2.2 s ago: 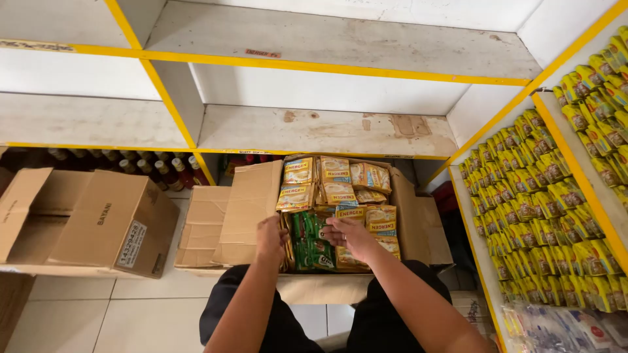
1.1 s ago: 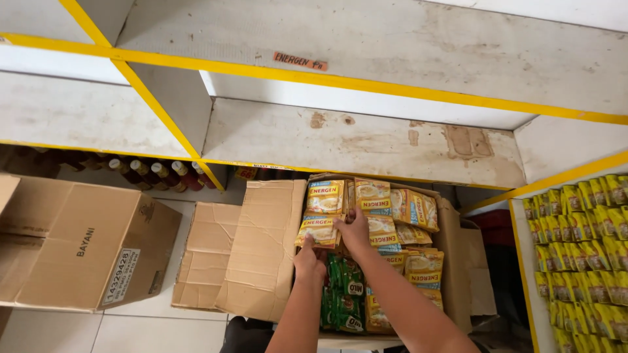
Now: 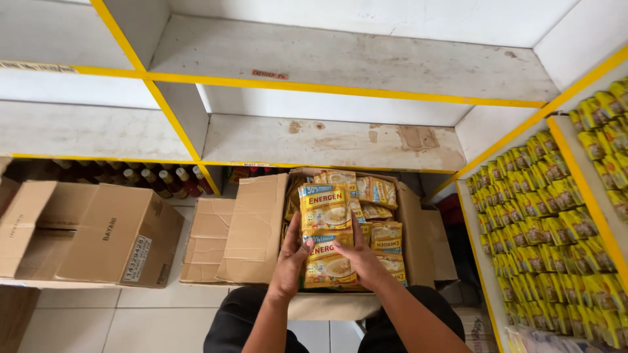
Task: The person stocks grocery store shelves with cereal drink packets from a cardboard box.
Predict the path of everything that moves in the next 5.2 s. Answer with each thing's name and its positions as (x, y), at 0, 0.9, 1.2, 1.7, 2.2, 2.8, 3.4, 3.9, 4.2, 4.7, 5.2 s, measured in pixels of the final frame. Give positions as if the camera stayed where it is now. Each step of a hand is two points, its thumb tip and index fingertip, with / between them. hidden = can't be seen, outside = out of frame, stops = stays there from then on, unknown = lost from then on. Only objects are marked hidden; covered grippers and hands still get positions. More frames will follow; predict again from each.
stack of yellow Energen packets: (327, 235) (233, 131) (210, 80) (190, 37) (185, 32) (192, 56) stops
stack of yellow Energen packets: (343, 183) (343, 183) (343, 183) (343, 183) (343, 183) (343, 183) (343, 183) (357, 186) (360, 188) (365, 197) (378, 196)
left hand: (314, 243)/(301, 215) (220, 151)/(196, 120) (195, 93)/(173, 77) (181, 74)/(164, 50) (173, 72)/(163, 45) (230, 127)/(226, 125) (338, 231)/(330, 224) (347, 217)/(331, 212) (351, 215)/(339, 211) (343, 210)/(349, 222) (341, 219)/(324, 199)
right hand: (333, 242)/(353, 215) (243, 142)/(252, 104) (216, 86)/(226, 53) (198, 45)/(204, 16) (196, 42)/(205, 32) (235, 131)/(236, 126) (361, 223)/(363, 218) (354, 216)/(366, 210) (363, 211)/(369, 214) (371, 221)/(365, 225) (394, 203)/(389, 194)

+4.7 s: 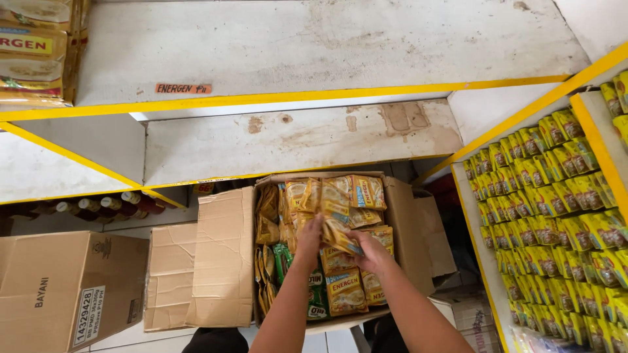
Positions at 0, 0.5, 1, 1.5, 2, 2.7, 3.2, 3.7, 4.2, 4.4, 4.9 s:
stack of yellow Energen packets: (334, 218) (345, 233) (331, 275) outside outside outside outside outside (15, 98) (29, 29) (27, 6)
left hand: (314, 216)/(323, 227) (310, 230)/(288, 205) (286, 239)/(292, 238) (286, 311)/(313, 300) (257, 339)/(279, 313) outside outside (120, 335)/(112, 266) (74, 99)/outside (71, 38)/outside (78, 100)/(55, 54)
right hand: (348, 230)/(341, 234) (371, 230)/(364, 211) (362, 258)/(357, 221) (345, 308)/(343, 265) outside/(348, 303) (327, 330)/(303, 330) outside (184, 328)/(198, 227) (118, 86)/(138, 19) (116, 30)/outside (129, 3)/outside

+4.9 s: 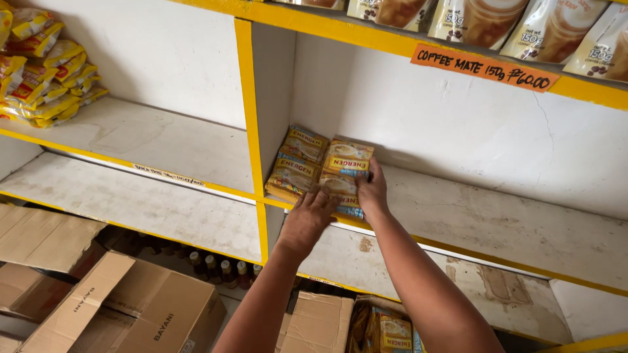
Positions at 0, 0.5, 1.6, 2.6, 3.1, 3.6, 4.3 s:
stack of yellow Energen packets: (344, 176) (338, 176) (330, 183) stops
left hand: (330, 219)/(337, 196) (320, 222)/(326, 198) outside outside outside outside outside
right hand: (359, 174)/(370, 158) (345, 201)/(349, 187) outside outside outside outside outside

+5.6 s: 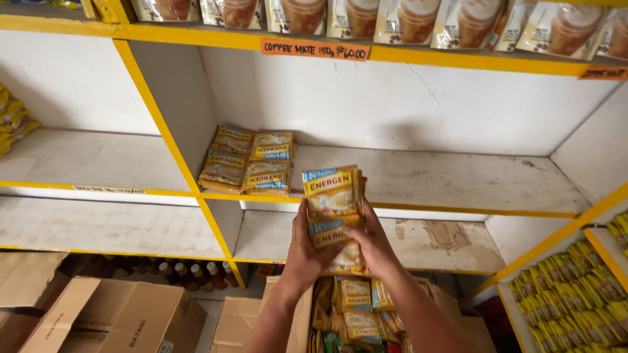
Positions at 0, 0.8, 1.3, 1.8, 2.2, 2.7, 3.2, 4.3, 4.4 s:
stack of yellow Energen packets: (334, 219) (312, 166) (310, 161) (316, 168) stops
left hand: (341, 246)/(303, 200) (305, 197)/(308, 177) (305, 205)/(311, 185) (337, 278)/(334, 275) outside outside outside (393, 321)/(413, 317) (404, 328)/(405, 312)
right hand: (345, 230)/(349, 198) (327, 176)/(338, 164) (323, 196)/(321, 173) (345, 283)/(341, 275) outside outside outside outside outside

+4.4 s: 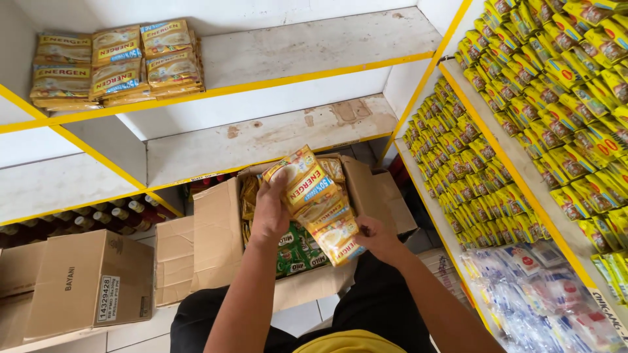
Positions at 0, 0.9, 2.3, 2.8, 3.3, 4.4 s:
stack of yellow Energen packets: (316, 203) (303, 194) (296, 227) (292, 235) (304, 236) (266, 224)
left hand: (281, 173)/(285, 164) (268, 184)/(271, 172) (282, 233)/(296, 222) (263, 226)/(284, 222) (293, 248)/(276, 231) (248, 219)/(252, 204)
right hand: (353, 239)/(351, 231) (308, 224)/(325, 187) (296, 186)/(298, 184) (319, 243)/(311, 233) (314, 219)/(329, 182) (292, 235)/(285, 217)

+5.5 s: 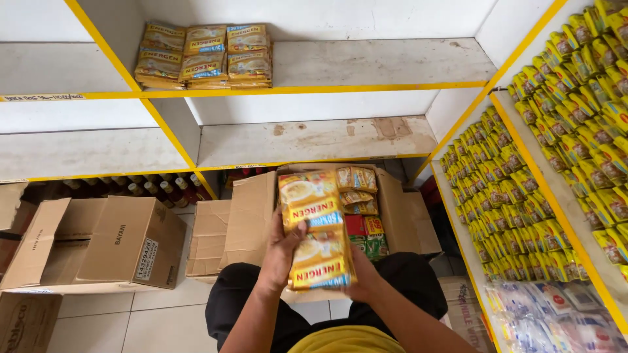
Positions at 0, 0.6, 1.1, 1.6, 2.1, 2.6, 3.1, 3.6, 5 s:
stack of yellow Energen packets: (314, 229) (319, 217) (316, 146) (303, 73) (299, 58) (293, 63) (292, 60) (287, 66) (287, 66)
left hand: (301, 221)/(293, 200) (310, 205)/(295, 174) (306, 165)/(281, 131) (297, 103)/(293, 64) (285, 82)/(275, 48) (285, 77)/(277, 60) (279, 84)/(279, 72) (314, 158)/(311, 158) (333, 200)/(328, 204)
right hand: (347, 239)/(317, 259) (341, 211)/(333, 185) (330, 141)/(329, 119) (311, 61)/(305, 55) (306, 46)/(302, 51) (301, 51)/(314, 45) (305, 61)/(311, 62) (333, 153)/(334, 155) (364, 187)/(373, 189)

